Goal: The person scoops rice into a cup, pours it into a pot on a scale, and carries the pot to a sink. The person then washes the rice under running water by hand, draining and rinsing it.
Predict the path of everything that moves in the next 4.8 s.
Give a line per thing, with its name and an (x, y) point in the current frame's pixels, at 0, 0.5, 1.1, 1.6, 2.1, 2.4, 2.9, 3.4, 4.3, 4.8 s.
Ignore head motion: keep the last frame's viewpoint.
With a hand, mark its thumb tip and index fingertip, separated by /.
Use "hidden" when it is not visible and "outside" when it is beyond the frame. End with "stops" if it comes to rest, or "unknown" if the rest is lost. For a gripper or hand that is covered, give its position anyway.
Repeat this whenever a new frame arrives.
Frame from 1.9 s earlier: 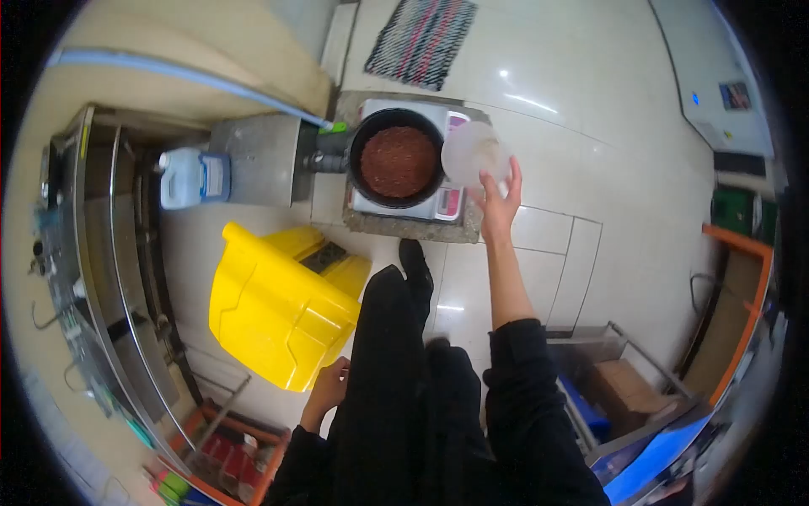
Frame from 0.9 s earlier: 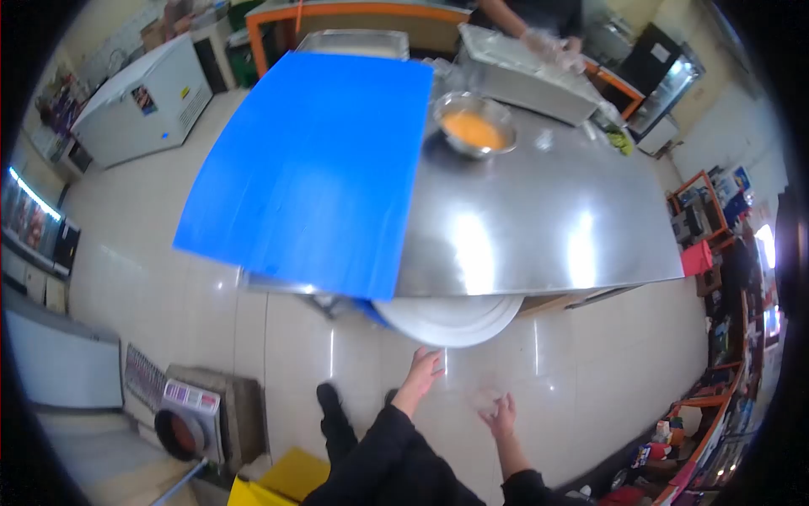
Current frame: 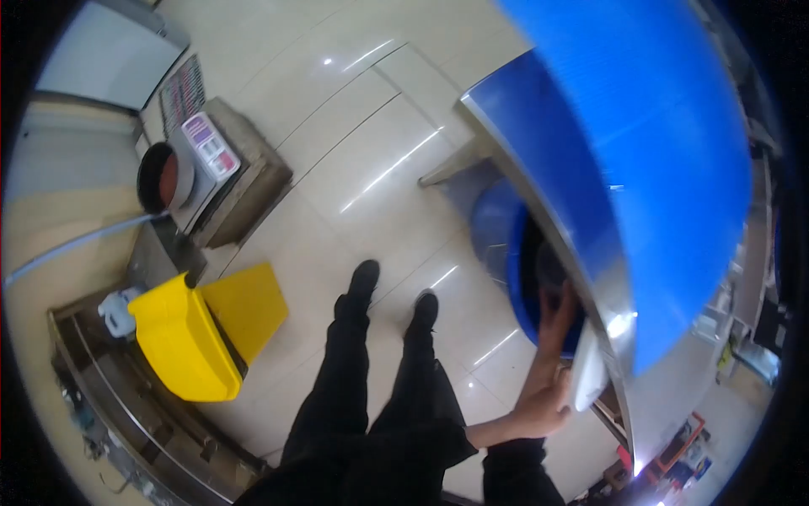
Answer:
translucent plastic cup: (551, 266) hidden hidden (552, 269) (545, 306) (463, 338) (430, 328) (417, 309) (126, 170) (112, 159)
round white bucket lid: (589, 367) (590, 290) (589, 290) (585, 315) (581, 339) (578, 353) (554, 312) (547, 289) (406, 234) (406, 234)
left hand: (566, 407)/(571, 373) (570, 388)/(580, 366) (587, 377)/(586, 339) (603, 377)/(593, 331) (600, 378)/(588, 335) (562, 347)/(546, 309) (505, 294)/(499, 276) (504, 287)/(492, 270) (196, 376)/(216, 377) (171, 322)/(186, 325)
right hand: (574, 339)/(582, 338) (566, 247)/(567, 243) (560, 255)/(556, 249) (559, 289)/(556, 275) (575, 349)/(570, 331) (481, 363)/(482, 337) (456, 348)/(455, 334) (442, 333)/(437, 319) (125, 168)/(139, 140) (109, 149)/(115, 133)

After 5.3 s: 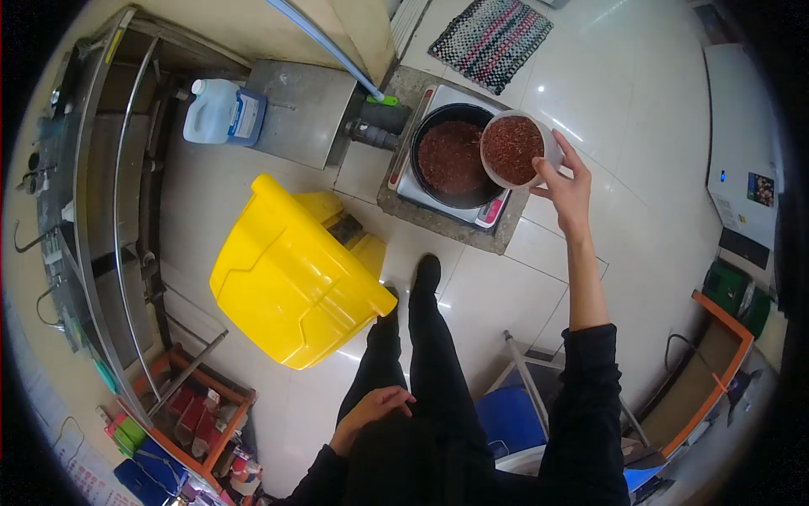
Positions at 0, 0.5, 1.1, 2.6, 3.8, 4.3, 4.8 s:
translucent plastic cup: (518, 149) (543, 154) (550, 155) (553, 149) (556, 142) (552, 141) (543, 135)
left hand: (406, 394)/(413, 401) (410, 392)/(416, 398) (417, 396)/(419, 405) (419, 395)/(420, 401) (428, 394)/(425, 401) stops
right hand: (541, 158)/(553, 135) (560, 162)/(574, 139) (566, 162)/(579, 136) (564, 156)/(583, 126) (566, 152)/(588, 119) (560, 151)/(581, 120) (554, 148)/(574, 114)

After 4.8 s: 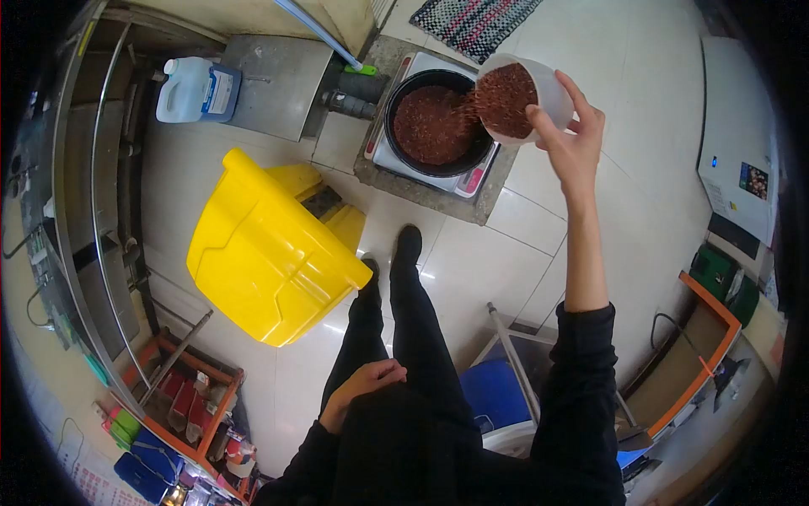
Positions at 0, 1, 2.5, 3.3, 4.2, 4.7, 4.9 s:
translucent plastic cup: (522, 99) (511, 100) (530, 92) (564, 183) (542, 217) (529, 238) (534, 254)
left hand: (404, 372)/(402, 378) (398, 371)/(396, 378) (400, 373)/(396, 378) (487, 174)/(482, 169) (553, 221)/(552, 215) (436, 261)/(437, 253) (248, 305)/(247, 300)
right hand: (534, 112)/(557, 77) (522, 112)/(545, 73) (548, 103)/(569, 75) (586, 208)/(589, 188) (564, 254)/(575, 218) (550, 273)/(559, 242) (551, 286)/(561, 261)

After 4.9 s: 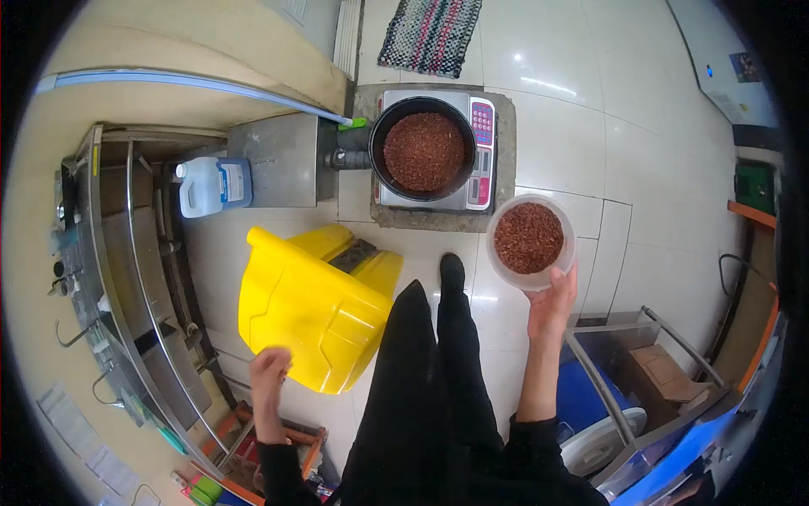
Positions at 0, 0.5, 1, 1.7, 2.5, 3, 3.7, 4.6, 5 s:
translucent plastic cup: (531, 242) (562, 220) (557, 218) (552, 211) (550, 215) (554, 214) (493, 109) (444, 107) (442, 107)
left hand: (286, 356)/(286, 352) (431, 177)/(428, 173) (451, 139)/(448, 133) (450, 137)/(449, 131) (454, 136)/(453, 135) (456, 141)/(457, 140) (290, 382)/(289, 379) (320, 397)/(333, 403) (356, 385)/(371, 397)
right hand: (555, 269)/(567, 240) (584, 242)/(583, 225) (577, 231)/(575, 223) (571, 223)/(571, 214) (570, 227)/(571, 218) (577, 228)/(575, 216) (500, 130)/(526, 74) (456, 122)/(461, 72) (454, 122)/(456, 74)

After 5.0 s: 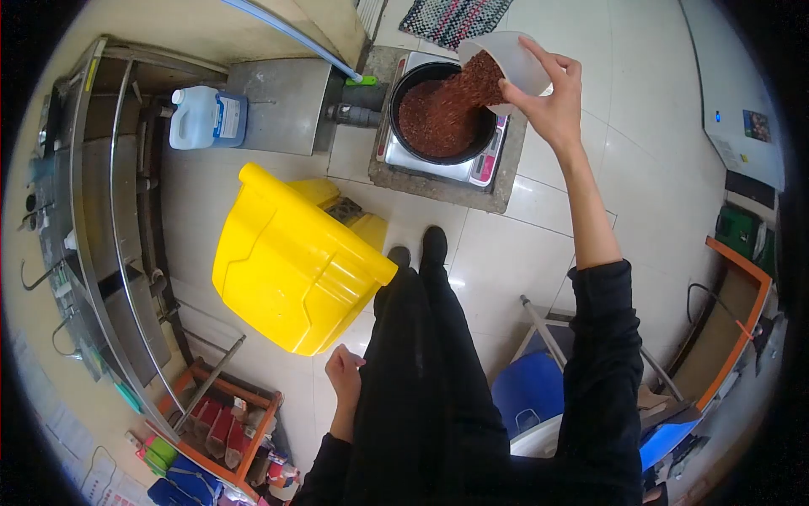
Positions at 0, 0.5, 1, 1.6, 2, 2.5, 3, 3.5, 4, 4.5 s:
left hand: (342, 346)/(356, 360) (346, 343)/(360, 357) (352, 344)/(364, 357) (358, 345)/(368, 359) (359, 345)/(367, 359) (360, 346)/(366, 361) (362, 345)/(364, 360) (362, 343)/(366, 359) (363, 342)/(367, 358) (366, 341)/(372, 356)

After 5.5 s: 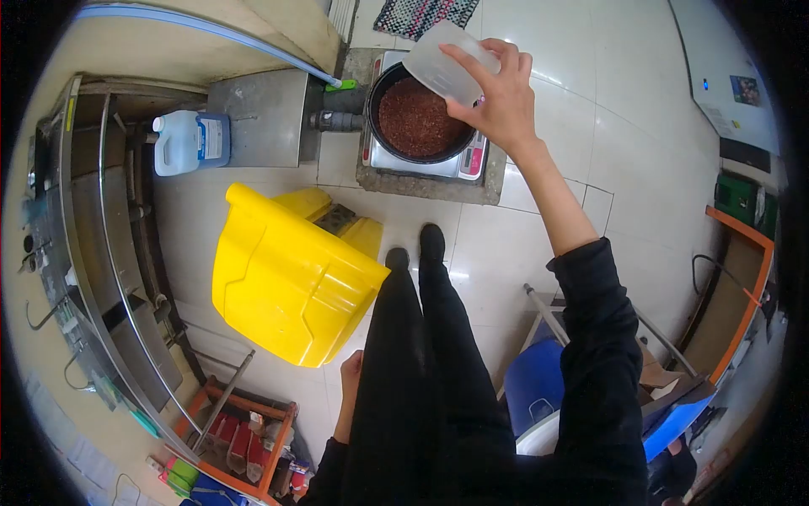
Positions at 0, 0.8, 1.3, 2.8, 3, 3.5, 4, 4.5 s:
translucent plastic cup: (449, 65) (503, 105) (531, 360) hidden hidden hidden (538, 416) (517, 424)
round white bucket lid: (540, 436) (540, 436) (540, 436) (546, 476) (548, 473) (547, 476) (548, 480) (552, 458)
left hand: (369, 352)/(373, 363) (363, 360)/(364, 366) (422, 312)/(416, 316) (523, 488)/(539, 473) (523, 482)/(541, 471) (523, 486)/(541, 473) (527, 492)/(542, 473) (534, 459)/(534, 439)
right hand: (463, 97)/(448, 52) (494, 121)/(528, 95) (535, 384)/(542, 367) (496, 457)/(497, 456) (503, 445)/(504, 444) (508, 451)/(508, 449) (508, 464)/(509, 459) (515, 439)/(521, 426)

